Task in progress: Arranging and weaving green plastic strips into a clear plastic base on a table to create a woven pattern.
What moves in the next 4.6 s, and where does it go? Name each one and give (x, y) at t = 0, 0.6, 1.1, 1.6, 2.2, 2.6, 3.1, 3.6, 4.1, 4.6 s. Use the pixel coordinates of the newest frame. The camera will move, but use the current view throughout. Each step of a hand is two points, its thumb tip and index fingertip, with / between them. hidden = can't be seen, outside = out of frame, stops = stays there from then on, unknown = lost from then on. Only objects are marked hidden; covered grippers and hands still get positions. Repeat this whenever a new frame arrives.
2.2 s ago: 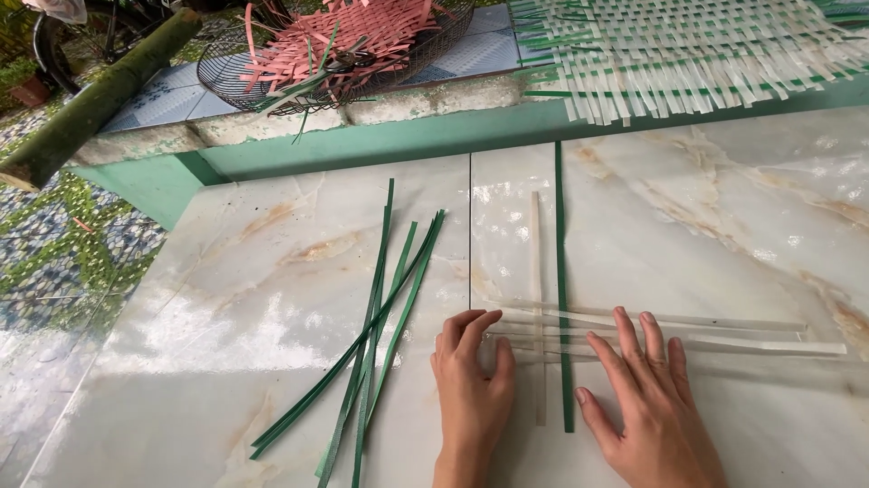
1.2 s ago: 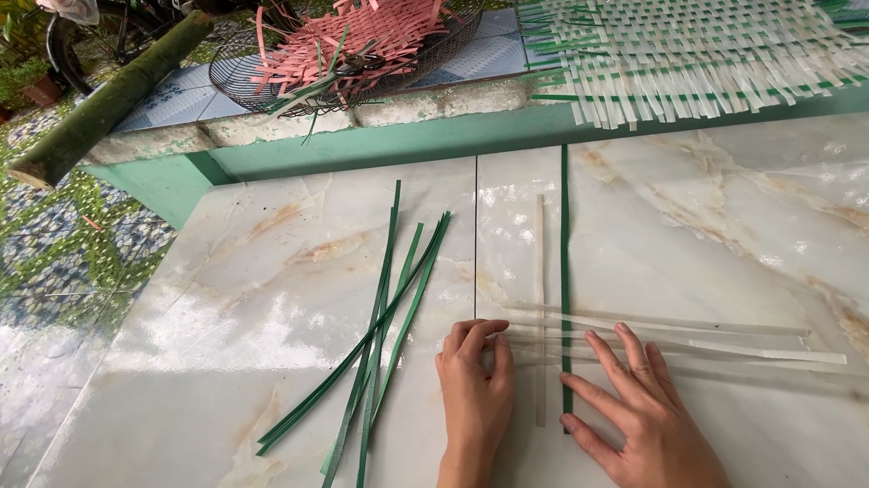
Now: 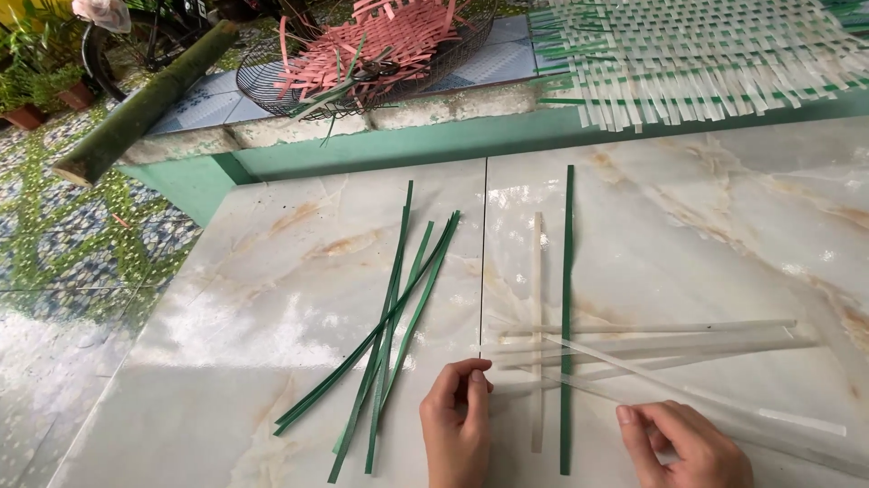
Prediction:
left hand: (476, 376)/(492, 369) (514, 387)/(525, 375) (516, 387)/(523, 373) (517, 386)/(525, 377) (519, 384)/(525, 376) (518, 384)/(524, 375) (516, 384)/(521, 364) (520, 373)/(522, 368) (521, 370)/(522, 368) (528, 378)/(519, 354)
right hand: (633, 407)/(631, 431) (625, 405)/(619, 400) (613, 408)/(613, 374) (605, 414)/(607, 368) (601, 415)/(606, 370) (600, 415)/(604, 372) (602, 413)/(604, 377) (602, 414)/(600, 381) stops

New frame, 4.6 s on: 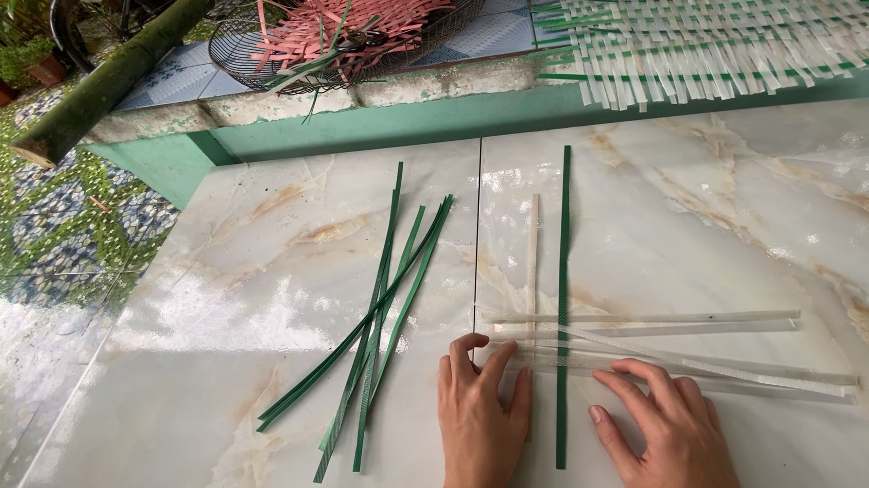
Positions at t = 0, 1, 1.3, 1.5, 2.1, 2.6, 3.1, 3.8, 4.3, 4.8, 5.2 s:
left hand: (523, 372)/(514, 347) (515, 367)/(516, 353) (515, 367)/(517, 356) (516, 367)/(518, 355) (517, 366)/(519, 357) (518, 367)/(519, 357) (521, 368)/(514, 344) (576, 383)/(569, 349) stops
right hand: (599, 412)/(596, 377) (600, 410)/(598, 377) (596, 416)/(595, 380) (595, 416)/(592, 378) (596, 414)/(594, 381) (604, 408)/(598, 377) (604, 407)/(602, 376) (609, 402)/(619, 356) (611, 384)/(631, 337) stops

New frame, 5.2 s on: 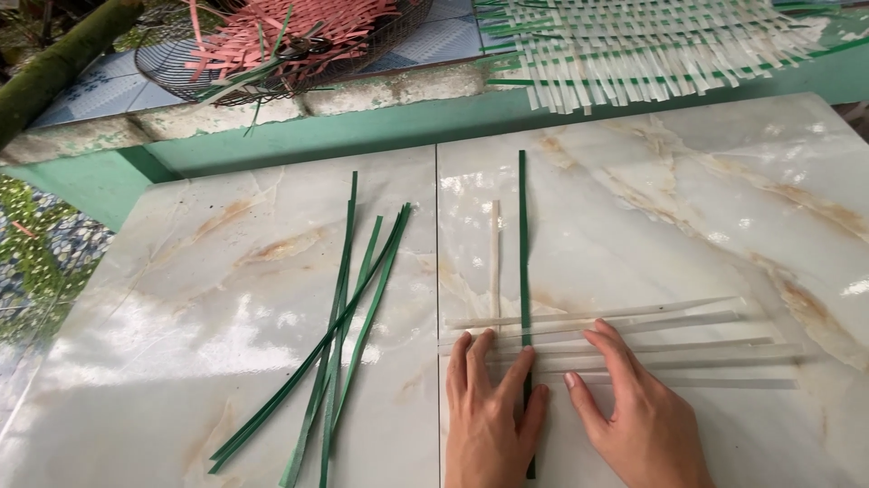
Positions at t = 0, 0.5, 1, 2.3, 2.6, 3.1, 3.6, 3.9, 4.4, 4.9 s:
left hand: (541, 385)/(531, 351) (542, 385)/(529, 349) (538, 380)/(511, 324) (464, 363)/(461, 339) (512, 406)/(489, 385) (495, 401)/(499, 392) (504, 386)/(511, 355) (502, 391)/(507, 357) (501, 393)/(505, 355) (490, 391)/(492, 344)
right hand: (574, 380)/(589, 333) (579, 382)/(594, 338) (593, 359)/(586, 335) (575, 385)/(581, 344) (527, 407)/(541, 376) (533, 406)/(536, 373) (539, 419)/(539, 388) (535, 417)/(535, 384) (533, 417)/(542, 373) (550, 378)/(536, 321)

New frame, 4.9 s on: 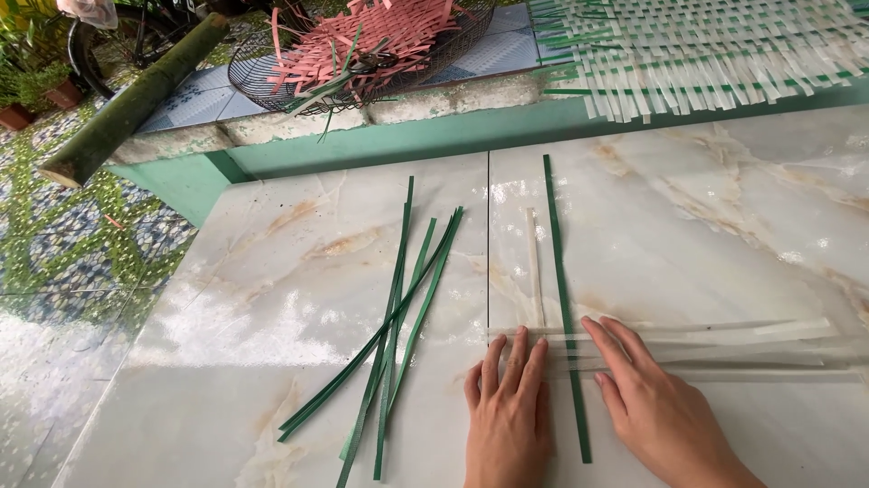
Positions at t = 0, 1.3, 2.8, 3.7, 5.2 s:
left hand: (539, 386)/(542, 342) (534, 375)/(533, 331) (524, 373)/(523, 335) (515, 372)/(508, 336) (516, 371)/(507, 337)
right hand: (600, 379)/(586, 323) (600, 379)/(596, 328) (605, 407)/(612, 358) (664, 420)/(656, 384) (667, 409)/(649, 399)

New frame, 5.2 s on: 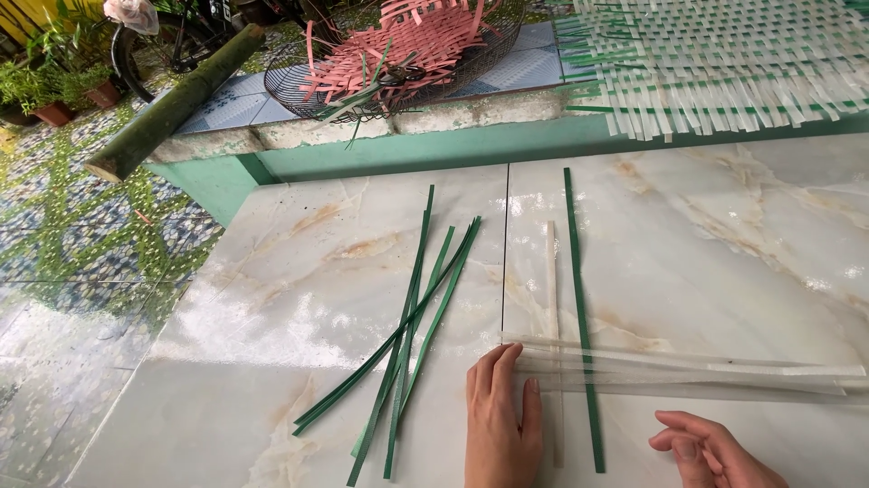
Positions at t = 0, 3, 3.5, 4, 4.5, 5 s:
bunch of clear plastic strips: (686, 374) (686, 374) (686, 374) (686, 374) (686, 374) (669, 383)
green plastic strip: (403, 327) (421, 290) (555, 332) (585, 303) (846, 366) (817, 275)
left hand: (528, 381)/(521, 346) (402, 371)/(409, 361) (587, 449)/(587, 440) (652, 455)/(634, 452) (630, 406)/(612, 360) (619, 421)/(604, 373)
right hand: (681, 429)/(662, 419) (675, 448)/(655, 427) (731, 464)/(719, 437) (805, 484)/(794, 461) (717, 441)/(717, 418) (731, 337)/(718, 332)

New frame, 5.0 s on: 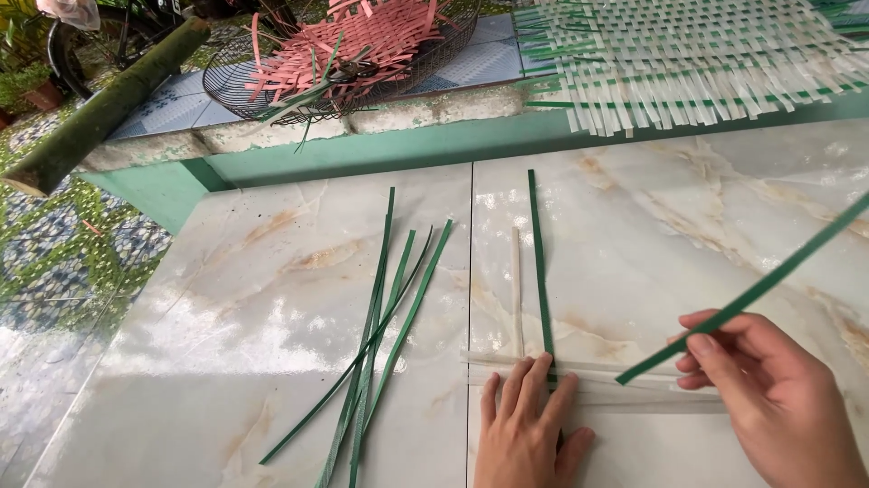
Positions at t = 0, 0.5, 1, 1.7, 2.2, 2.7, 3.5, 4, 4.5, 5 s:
bunch of clear plastic strips: (638, 389) (629, 412) stops
green plastic strip: (781, 274) (758, 196) (713, 237) (694, 229) (694, 216) (697, 201) (721, 198) (708, 205) (700, 250) (692, 257)
left hand: (590, 432)/(572, 382) (594, 448)/(569, 397) (590, 447)/(571, 397) (586, 452)/(571, 391) (580, 453)/(572, 392) (582, 454)/(572, 391) (579, 454)/(572, 390) stops
right hand: (698, 341)/(685, 336) (686, 317)/(678, 331) (684, 318)/(668, 325) (682, 321)/(663, 319) (685, 320)/(668, 325) (688, 317)/(674, 326) (703, 318)/(692, 328) (690, 323)/(682, 336) (694, 322)/(691, 313) (694, 332)/(685, 321)

